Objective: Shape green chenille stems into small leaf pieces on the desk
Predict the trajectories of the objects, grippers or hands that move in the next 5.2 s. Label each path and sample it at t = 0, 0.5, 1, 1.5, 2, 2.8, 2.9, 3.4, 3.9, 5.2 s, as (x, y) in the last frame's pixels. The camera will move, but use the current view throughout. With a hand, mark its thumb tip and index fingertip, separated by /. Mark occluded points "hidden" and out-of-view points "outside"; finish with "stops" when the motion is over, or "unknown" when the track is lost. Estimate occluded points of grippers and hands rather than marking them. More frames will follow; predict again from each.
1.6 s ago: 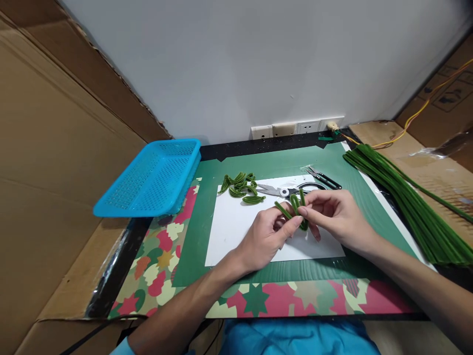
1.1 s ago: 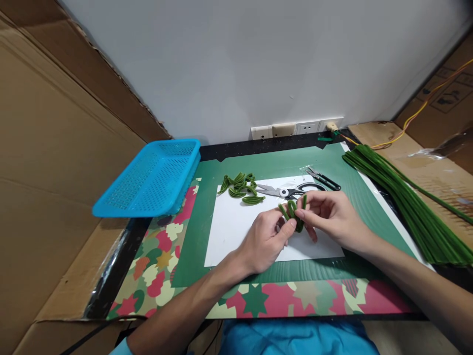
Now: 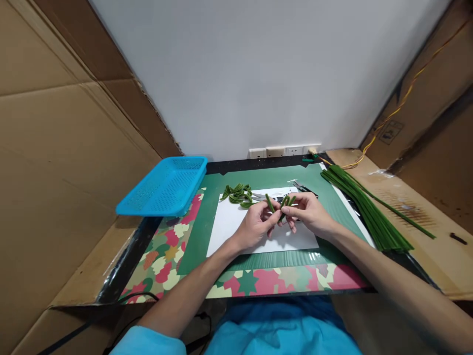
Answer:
bent green chenille stem: (282, 207) (279, 183) (276, 193) (277, 191) (274, 191) (273, 191) (273, 191) (277, 191) (276, 195) (276, 191)
left hand: (284, 211)/(281, 212) (286, 187)/(277, 187) (280, 192)/(273, 193) (285, 195)/(279, 194) (283, 196)/(278, 194) (274, 194)/(271, 194) (273, 194)/(270, 194) (282, 196)/(277, 195) (283, 200)/(280, 206) (280, 195)/(274, 194)
right hand: (284, 210)/(285, 213) (281, 178)/(284, 186) (277, 196)/(277, 197) (282, 194)/(280, 195) (277, 193)/(278, 194) (276, 192)/(276, 197) (276, 192)/(277, 197) (279, 191)/(283, 198) (276, 196)/(282, 203) (278, 193)/(281, 199)

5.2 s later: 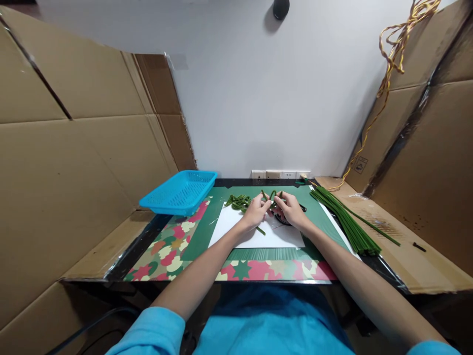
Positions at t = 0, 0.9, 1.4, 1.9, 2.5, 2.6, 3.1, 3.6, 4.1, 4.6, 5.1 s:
right hand: (273, 196)/(276, 204) (275, 194)/(277, 201) (274, 195)/(280, 195) (275, 194)/(278, 194) (275, 196)/(273, 196) (274, 197)/(272, 197) (274, 198)/(274, 193) (276, 195)/(276, 193) (276, 197)/(276, 200) (276, 197)/(278, 200) (275, 205)/(274, 196)

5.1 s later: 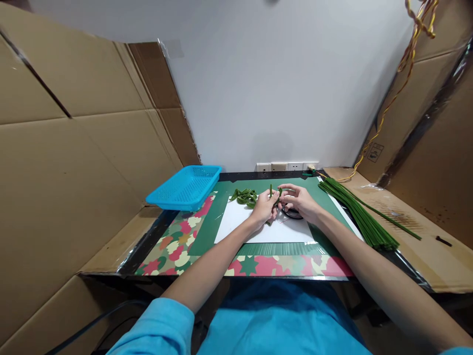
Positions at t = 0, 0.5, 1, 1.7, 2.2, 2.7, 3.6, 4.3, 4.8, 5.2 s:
bent green chenille stem: (276, 198) (273, 198) (272, 194) (270, 199) (269, 195) (270, 195) (269, 197) stops
left hand: (282, 190)/(278, 197) (279, 189)/(277, 197) (277, 190)/(276, 197) (274, 192)/(272, 197) (276, 193)/(271, 198) (276, 193)/(270, 199) (276, 195)/(271, 199) (272, 197)/(269, 199) stops
right hand: (279, 198)/(278, 189) (276, 194)/(276, 189) (277, 190)/(275, 188) (275, 192)/(273, 191) (268, 197)/(275, 198) (270, 197)/(272, 192) (270, 195)/(273, 196) (266, 198)/(268, 195) stops

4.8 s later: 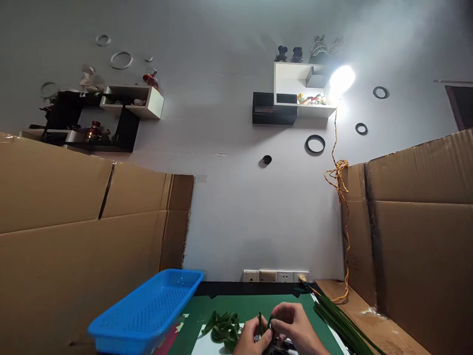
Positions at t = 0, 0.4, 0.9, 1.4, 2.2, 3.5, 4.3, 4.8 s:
bent green chenille stem: (267, 323) (268, 325) (271, 332) (276, 326) (279, 322) (281, 324) (284, 325) (287, 325)
left hand: (276, 329)/(268, 332) (277, 331)/(270, 335) (284, 333)/(278, 336) (284, 322)/(279, 329) (292, 325)/(284, 337) (287, 320)/(285, 329) (287, 320)/(287, 327) (289, 321)/(289, 331)
right hand: (268, 322)/(273, 319) (268, 322)/(272, 318) (272, 319)/(276, 328) (282, 313)/(282, 321) (286, 322)/(293, 328) (286, 324)/(285, 323) (286, 321)/(289, 323) (290, 320)/(292, 319)

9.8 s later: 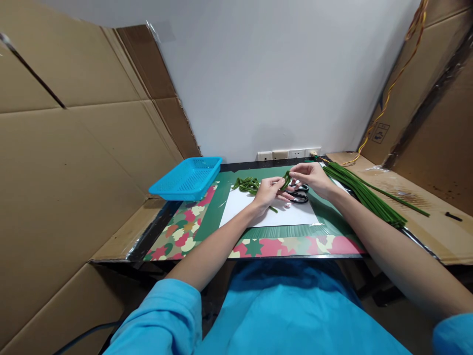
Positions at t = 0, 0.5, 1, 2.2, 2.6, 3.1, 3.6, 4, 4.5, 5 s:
left hand: (288, 178)/(291, 184) (288, 182)/(292, 182) (287, 188)/(288, 187) (285, 178)/(280, 178) (289, 178)/(285, 179) (292, 181)/(286, 180) (294, 184)/(285, 183) (294, 184)/(286, 184) (290, 178)/(289, 183) (287, 177)/(285, 179)

